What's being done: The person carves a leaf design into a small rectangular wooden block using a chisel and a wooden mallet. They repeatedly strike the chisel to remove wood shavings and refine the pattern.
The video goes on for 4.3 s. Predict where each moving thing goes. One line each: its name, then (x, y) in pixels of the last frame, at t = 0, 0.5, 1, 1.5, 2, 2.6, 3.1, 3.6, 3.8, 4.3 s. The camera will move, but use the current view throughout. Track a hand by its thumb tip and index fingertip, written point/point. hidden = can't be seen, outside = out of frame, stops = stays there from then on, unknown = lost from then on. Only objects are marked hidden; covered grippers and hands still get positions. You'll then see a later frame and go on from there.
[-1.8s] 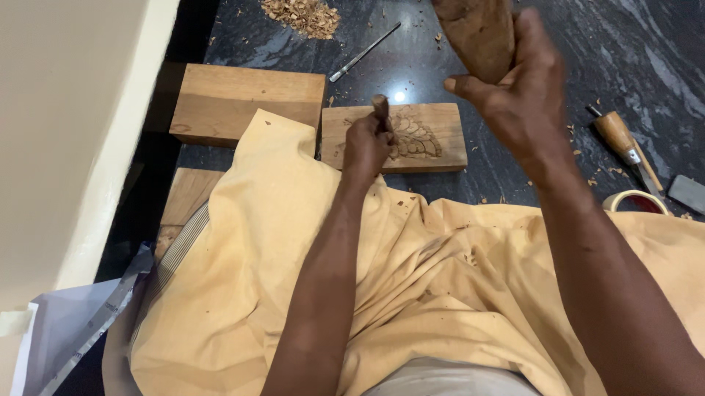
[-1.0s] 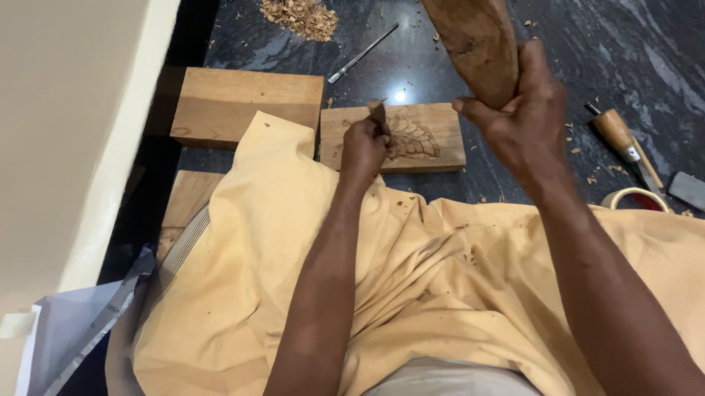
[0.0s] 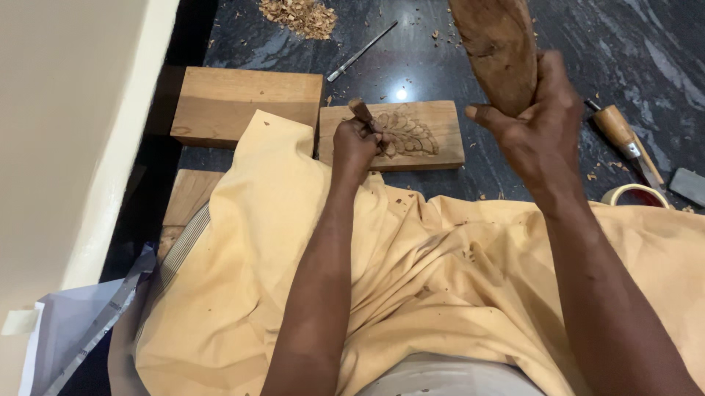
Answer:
wooden mallet: (498, 53) (435, 45) (395, 73) (459, 56) (474, 60) (466, 59) (404, 66) (484, 66) (514, 109) (497, 114)
small wooden-handled chisel: (367, 119) (374, 119) (377, 124) (359, 118) (365, 117) (370, 118) (376, 118) (386, 118) (353, 106) (368, 111)
left hand: (377, 135)/(381, 132) (379, 135)/(384, 134) (380, 135)/(387, 136) (373, 130)/(376, 125) (373, 132)/(379, 127) (375, 133)/(383, 129) (378, 134)/(384, 129) (392, 133)/(394, 126) (370, 121)/(371, 114) (374, 132)/(379, 125)
right hand: (468, 108)/(514, 74) (449, 101)/(481, 71) (440, 93)/(441, 73) (463, 115)/(492, 82) (465, 119)/(502, 91) (457, 116)/(495, 87) (450, 84)/(451, 66) (465, 131)/(500, 101) (485, 164)/(517, 140) (473, 169)/(499, 150)

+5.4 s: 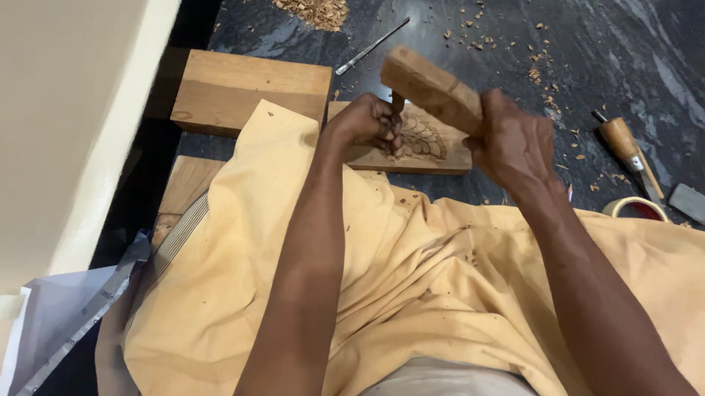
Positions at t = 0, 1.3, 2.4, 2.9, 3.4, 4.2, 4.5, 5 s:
wooden mallet: (443, 96) (483, 128) (470, 90) (447, 112) (490, 125) (481, 129) (481, 128) (497, 77)
small wooden-handled chisel: (397, 117) (393, 101) (402, 118) (398, 122) (395, 99) (399, 109) (401, 115) (399, 119)
left hand: (392, 134)/(398, 131) (386, 121)/(394, 119) (391, 135)/(398, 137) (383, 138)/(392, 138) (386, 122)/(395, 118) (386, 130)/(397, 127) (387, 133)/(397, 133) (386, 137)/(393, 139)
right hand: (467, 140)/(484, 110) (472, 182)/(502, 156) (471, 148)/(502, 126) (468, 156)/(491, 133) (475, 178)/(504, 157) (469, 181)/(496, 159) (466, 180)/(495, 157) (466, 141)/(504, 112)

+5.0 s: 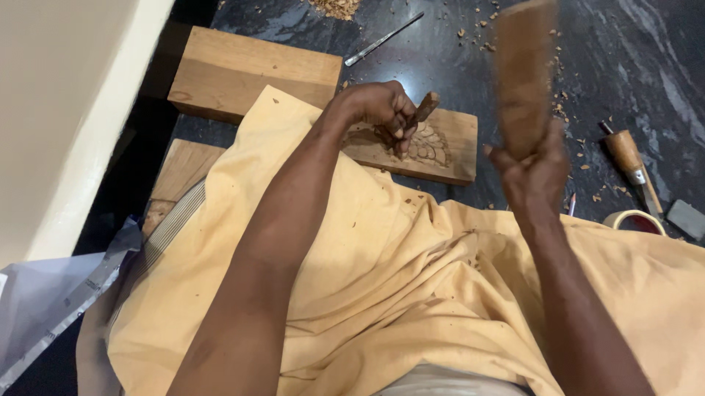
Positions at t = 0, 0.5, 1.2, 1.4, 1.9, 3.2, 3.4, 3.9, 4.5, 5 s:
wooden mallet: (524, 86) (512, 133) (488, 150) (492, 151) (537, 117) (498, 139) (514, 126) (518, 115) stops
small wooden-handled chisel: (416, 120) (376, 86) (413, 113) (413, 114) (413, 118) (376, 88) (378, 96) (373, 96) (352, 73) (357, 74)
wooden block with leaf carving: (408, 143) (408, 143) (408, 143) (408, 143) (408, 143) (415, 142) (423, 135) stops
left hand: (400, 138)/(409, 140) (366, 109)/(374, 104) (404, 132)/(414, 128) (404, 134)/(413, 129) (404, 137)/(413, 133) (370, 96)/(375, 87) (367, 102)/(373, 98) (366, 106)/(369, 99) (362, 73)/(366, 73) (369, 77)/(370, 83)
right hand: (486, 148)/(528, 122) (493, 185)/(522, 163) (472, 196)/(494, 177) (474, 196)/(496, 174) (498, 176)/(527, 157) (470, 180)/(487, 169) (482, 162)/(499, 160) (484, 148)/(503, 145) stops

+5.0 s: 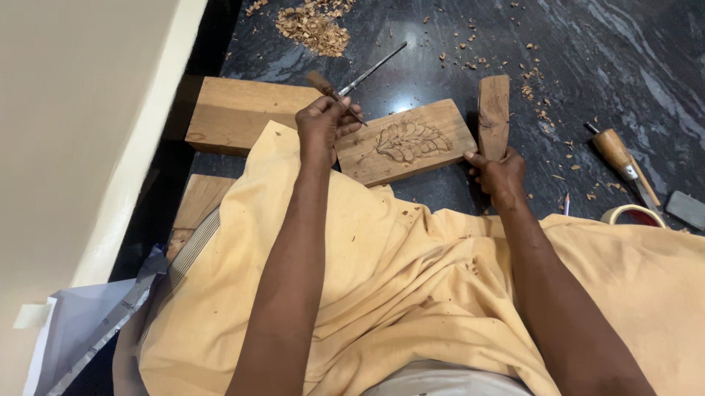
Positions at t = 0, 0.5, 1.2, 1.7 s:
wooden mallet: (493, 122) (496, 124) (492, 125) (485, 137)
left hand: (347, 99)/(348, 104) (341, 100)/(340, 91) (338, 86)/(336, 82) (346, 94)/(341, 84)
right hand: (468, 155)/(483, 152) (469, 155)/(484, 153) (471, 151)/(477, 157) (467, 177)/(496, 168)

